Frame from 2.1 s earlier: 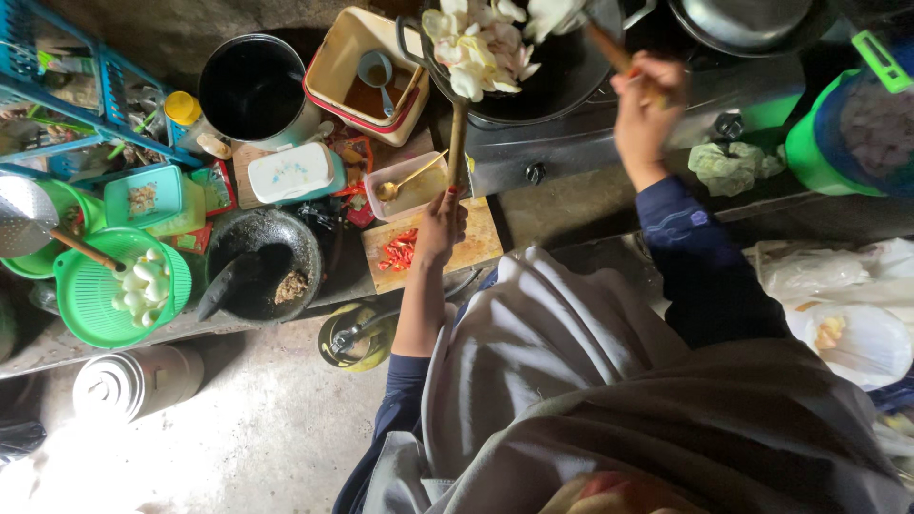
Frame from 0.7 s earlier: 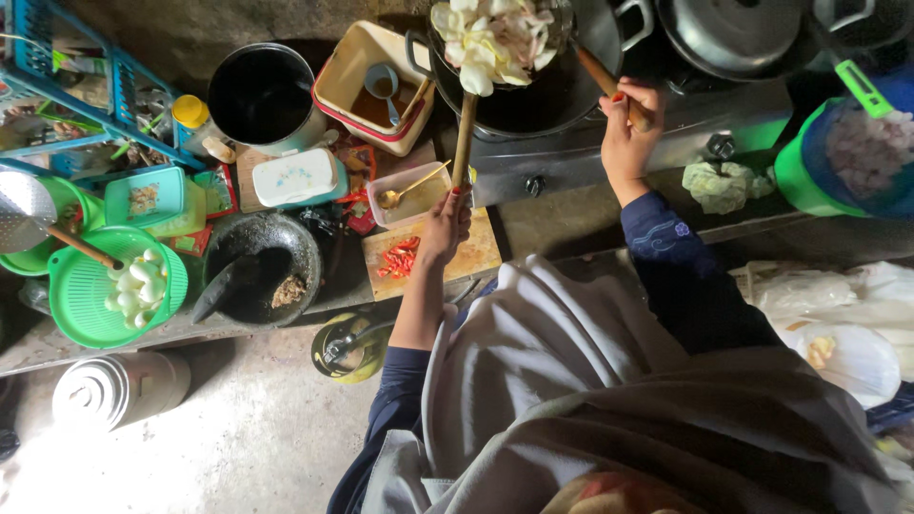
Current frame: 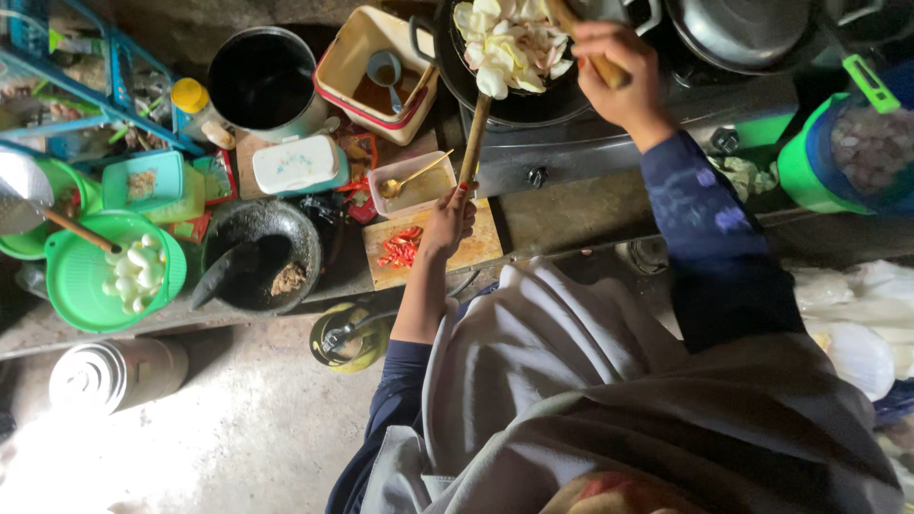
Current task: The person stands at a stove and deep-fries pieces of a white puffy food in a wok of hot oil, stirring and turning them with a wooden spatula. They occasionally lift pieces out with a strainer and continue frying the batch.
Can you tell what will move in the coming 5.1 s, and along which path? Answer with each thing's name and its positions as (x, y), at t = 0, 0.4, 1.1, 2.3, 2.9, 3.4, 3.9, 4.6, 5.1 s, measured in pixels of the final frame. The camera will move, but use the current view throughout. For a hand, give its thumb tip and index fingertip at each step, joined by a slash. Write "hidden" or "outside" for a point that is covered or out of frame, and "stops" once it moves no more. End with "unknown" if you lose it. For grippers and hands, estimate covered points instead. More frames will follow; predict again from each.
wire strainer with wooden handle: (486, 94) (467, 91) (482, 77) (373, 61) (360, 98) (369, 104) stops
metal spatula with wooden handle: (564, 17) (597, 24) (559, 65) (592, 68) (557, 89) stops
batch of yellowish-white puffed crackers: (511, 43) (488, 44) (502, 41) (389, 41) (352, 54) (367, 46) (363, 62) stops
batch of pinkish-white crackers: hidden hidden hidden hidden hidden hidden hidden (880, 128) (769, 92)
left hand: (463, 183)/(480, 185) (456, 174)/(471, 177) (464, 162)/(482, 166) (384, 168)/(404, 160) (376, 174)/(395, 167) (352, 185)/(377, 175) (371, 267)/(385, 257) (412, 278)/(417, 276) (430, 250)/(444, 258)
right hand: (582, 60)/(581, 49) (644, 79)/(648, 72) (616, 118)/(617, 112) (601, 115)/(602, 104) (557, 159)/(553, 142) (627, 148)/(634, 118) (871, 144)/(885, 138) (852, 136)/(857, 131) unknown

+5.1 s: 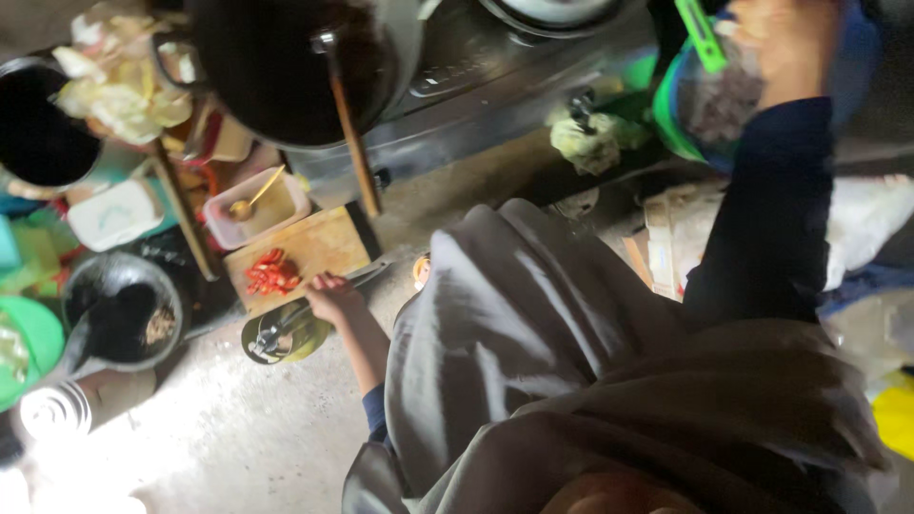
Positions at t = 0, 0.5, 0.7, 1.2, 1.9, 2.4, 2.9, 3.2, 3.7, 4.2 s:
metal spatula with wooden handle: (341, 106) (341, 106) (341, 106) (346, 105) (376, 65) (374, 70) (337, 98) (367, 73) (371, 91) (368, 74)
batch of pinkish-white crackers: (594, 57) (361, 56) (303, 82) (303, 82) (303, 82) (303, 82) (276, 93) (287, 77) (286, 77) (265, 94)
left hand: (293, 271)/(310, 277) (302, 280)/(310, 275) (310, 298)/(309, 292) (314, 277)/(311, 274) (310, 273)/(311, 271) (309, 287)/(306, 283) (310, 297)/(310, 293) (307, 301)/(307, 295) (312, 298)/(312, 295) (305, 301)/(307, 296)

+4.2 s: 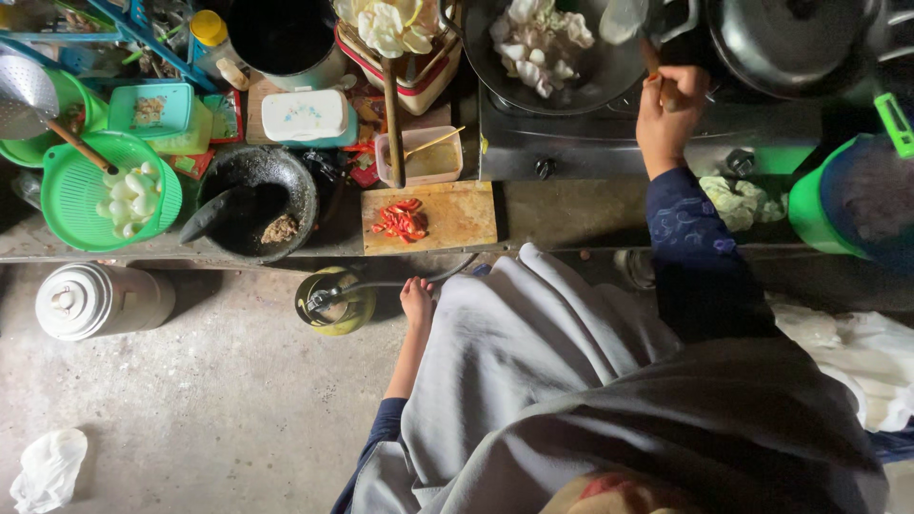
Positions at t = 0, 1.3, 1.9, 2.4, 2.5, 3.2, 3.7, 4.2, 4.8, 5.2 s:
metal spatula with wooden handle: (647, 51) (616, 33) (595, 74) (611, 65) (608, 58) (606, 73) (559, 64) (594, 59) (590, 78) (576, 83)
batch of pinkish-white crackers: (540, 43) (532, 54) (551, 57) (541, 62) (537, 60) (545, 63) (547, 57) (555, 55) (565, 54) (553, 57)
left hand: (412, 260)/(408, 259) (417, 267)/(413, 265) (418, 267)/(416, 267) (415, 270)/(417, 268) (415, 266)/(417, 266) (410, 270)/(412, 271) (411, 277)/(408, 279) (391, 338)/(384, 348) (392, 326)/(374, 340) (390, 329)/(373, 343)
right hand: (655, 55)/(663, 54) (651, 40)/(656, 37) (602, 99)/(610, 92) (619, 92)/(628, 88) (625, 90)/(628, 85) (608, 99)/(612, 93) (560, 98)/(565, 86) (600, 107)/(604, 97) (593, 128)/(598, 116) (588, 129)/(592, 120)

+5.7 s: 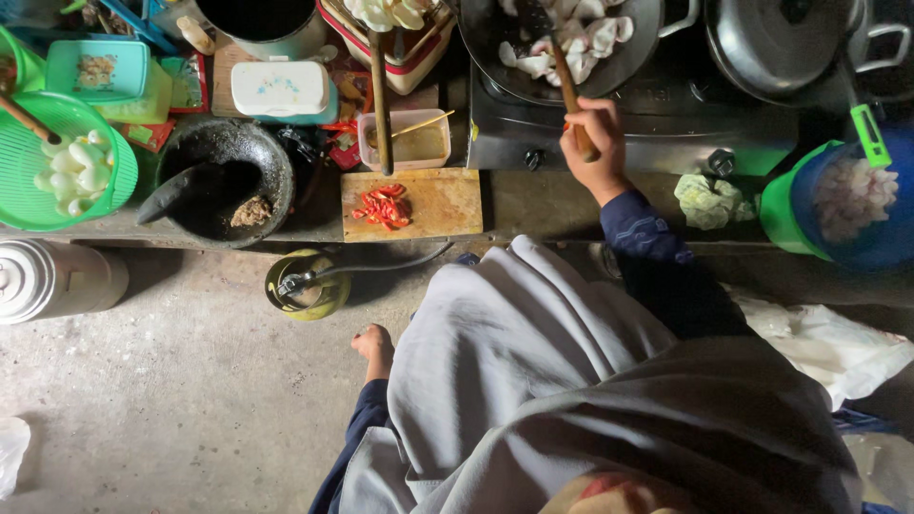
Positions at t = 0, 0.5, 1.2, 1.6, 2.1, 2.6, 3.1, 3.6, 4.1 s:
metal spatula with wooden handle: (561, 69) (625, 54) (608, 41) (608, 43) (673, 21) (602, 55) (604, 74) (588, 69) (666, 47)
batch of pinkish-white crackers: (568, 39) (549, 33) (533, 29) (547, 34) (549, 33) (537, 35) (545, 34) (556, 29) (557, 26)
right hand: (566, 128)/(570, 117) (626, 89)/(631, 84) (667, 38)/(670, 38) (610, 46)/(616, 42) (684, 47)/(694, 38) (656, 56)/(664, 51) (655, 98)/(660, 91) (619, 108)/(624, 104) (660, 74)/(670, 70)

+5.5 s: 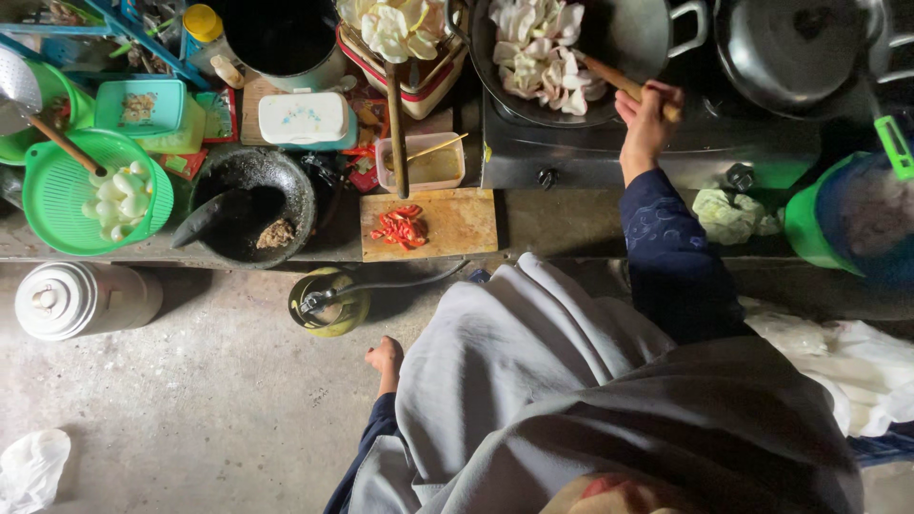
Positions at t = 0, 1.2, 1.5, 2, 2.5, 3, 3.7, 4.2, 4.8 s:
wire strainer with wooden handle: (391, 69) (391, 69) (391, 68) (390, 64) (367, 60) (370, 59) (578, 68) (746, 137) (858, 455)
metal spatula with wooden handle: (600, 69) (633, 71) (629, 88) (606, 84) (598, 86) stops
batch of yellowish-white puffed crackers: (393, 26) (393, 26) (392, 17) (390, 17) (369, 18) (371, 28) (586, 49) (726, 63) (766, 255)
batch of pinkish-white crackers: (546, 51) (567, 47) (556, 50) (563, 47) stops
left hand: (380, 334)/(360, 350) (355, 165)/(355, 158) (381, 144)/(388, 140) (399, 130)/(410, 143) (377, 129)/(393, 143) (379, 140)/(394, 153) (549, 152)/(560, 160) (642, 241)/(644, 249) (748, 426)/(729, 438)
right hand: (655, 64)/(662, 60) (651, 114)/(656, 107) (637, 125)/(643, 120) (649, 96)/(660, 90) (655, 101)/(661, 99) (635, 112)/(627, 109) (686, 257)/(674, 251) (686, 312)/(679, 296) (766, 430)/(758, 418)

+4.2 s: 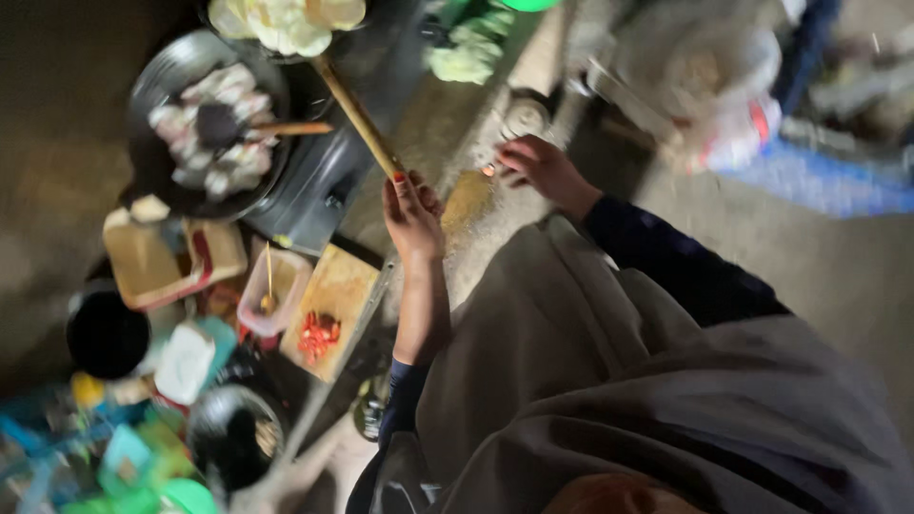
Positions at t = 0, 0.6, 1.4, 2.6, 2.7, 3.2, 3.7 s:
wire strainer with wooden handle: (320, 63) (701, 94) (731, 69) (322, 73) (284, 107) (163, 202) (169, 202)
metal spatula with wooden handle: (271, 128) (271, 128) (271, 128) (271, 128) (271, 128) (261, 115) (235, 44)
batch of yellowish-white puffed crackers: (286, 20) (503, 45) (705, 69) (705, 69) (705, 69) hidden hidden
left hand: (396, 175)/(411, 173) (645, 159)/(653, 177) (502, 249)/(515, 264) (431, 184)/(424, 168) (406, 202)/(397, 193) (265, 262)/(240, 268) (264, 258)/(237, 265)
right hand: (506, 156)/(496, 149) (659, 144)/(649, 141) (691, 86)/(691, 99) (427, 186)/(392, 164) (370, 170)/(356, 170) (266, 84)/(261, 79) (240, 43)/(231, 35)

